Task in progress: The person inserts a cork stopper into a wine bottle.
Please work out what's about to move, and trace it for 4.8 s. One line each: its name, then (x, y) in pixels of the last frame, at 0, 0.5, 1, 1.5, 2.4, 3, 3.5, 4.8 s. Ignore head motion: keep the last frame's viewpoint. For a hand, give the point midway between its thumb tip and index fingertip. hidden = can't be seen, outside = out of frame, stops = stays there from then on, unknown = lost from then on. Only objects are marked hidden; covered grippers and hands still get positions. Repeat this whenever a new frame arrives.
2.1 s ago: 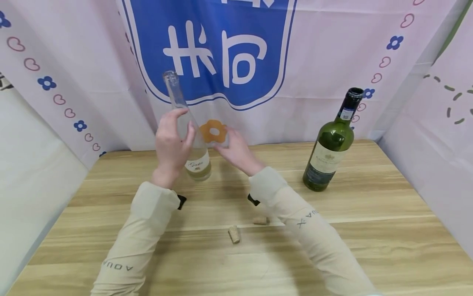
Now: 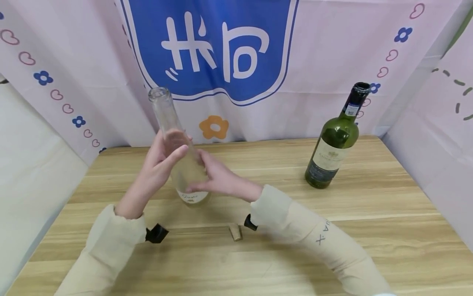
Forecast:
clear glass wine bottle: (182, 158) (185, 182) (187, 192) stops
cork stopper: (235, 232) (235, 232) (235, 232) (235, 232) (231, 226) (232, 193) (225, 163) (156, 110)
left hand: (178, 139) (183, 162) (187, 174) stops
right hand: (182, 169) (185, 190) (189, 201) (206, 208) (225, 232) (223, 196) (215, 164) (144, 113)

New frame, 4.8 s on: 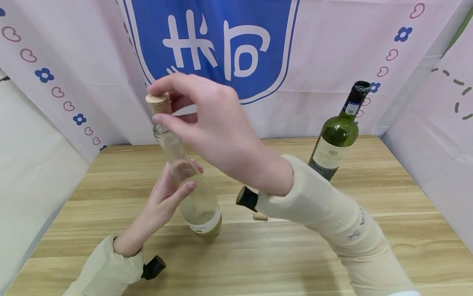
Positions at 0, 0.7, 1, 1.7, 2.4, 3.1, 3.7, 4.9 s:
clear glass wine bottle: (191, 187) (190, 188) (190, 188) (190, 188) (190, 186) (190, 186) (188, 184) (184, 125)
cork stopper: (160, 104) (159, 115) (158, 119) (160, 119) (161, 120) (160, 120) (161, 119) (163, 54)
left hand: (189, 171) (189, 171) (189, 171) (190, 171) (188, 170) (189, 171) (189, 170) (181, 107)

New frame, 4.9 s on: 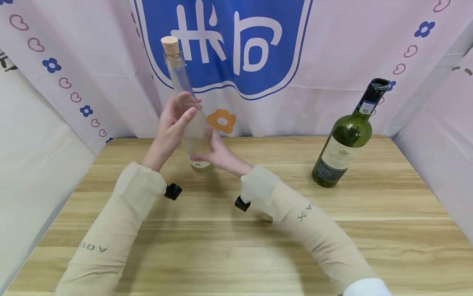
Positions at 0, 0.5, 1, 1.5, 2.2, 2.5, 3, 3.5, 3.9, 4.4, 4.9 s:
left hand: (188, 102) (189, 97) (190, 99) (188, 123) (210, 169) (234, 172) (274, 166) (306, 157) (325, 152) (331, 151) (331, 163)
right hand: (193, 140) (194, 134) (195, 133) (207, 146) (241, 168) (260, 165) (303, 145) (352, 121) (352, 115) (350, 111) (350, 121)

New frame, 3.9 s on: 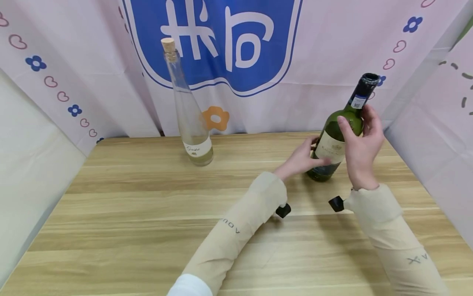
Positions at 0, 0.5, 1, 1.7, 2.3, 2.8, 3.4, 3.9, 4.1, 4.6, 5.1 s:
green wine bottle: (341, 131) (340, 131) (337, 140) (327, 172) (321, 184) stops
cork stopper: (262, 214) (262, 214) (262, 214) (262, 214) hidden hidden hidden (267, 212) (266, 213) (271, 207) (279, 181)
left hand: (319, 147) (324, 147) (324, 158) (313, 191) (308, 200) (305, 201) (279, 209) (259, 216) (257, 215) (263, 207) (278, 182)
right hand: (344, 110) (342, 107) (342, 116) (331, 149) (321, 162) (308, 167) stops

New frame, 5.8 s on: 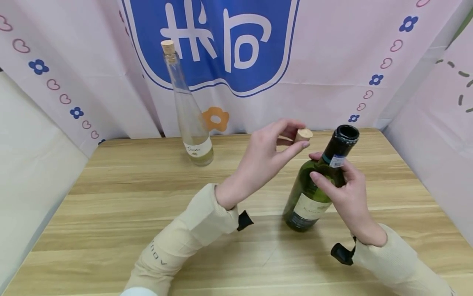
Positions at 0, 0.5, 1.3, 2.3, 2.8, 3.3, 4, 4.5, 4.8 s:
green wine bottle: (317, 182) (317, 182) (318, 183) (318, 183) (318, 183) (318, 183) (318, 183) (314, 170) (316, 151)
cork stopper: (303, 136) (330, 111) (359, 116) (354, 126) (350, 127) (350, 127) (349, 127) (344, 110) (348, 86)
left hand: (300, 137) (326, 113) (358, 117) (351, 132) (336, 133) (298, 174) (302, 205) (303, 195) (303, 175)
right hand: (307, 164) (307, 163) (308, 166) (309, 166) (307, 166) (306, 164) (307, 164) (305, 147) (308, 127)

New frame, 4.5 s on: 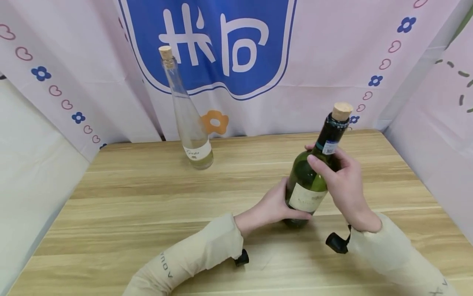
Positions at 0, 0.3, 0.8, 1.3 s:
green wine bottle: (313, 173) (314, 153) (328, 130) (335, 128)
cork stopper: (341, 112) (345, 88) (361, 62) (364, 66)
left hand: (302, 197) (302, 177) (313, 154) (318, 149)
right hand: (303, 150) (305, 129) (322, 104) (328, 102)

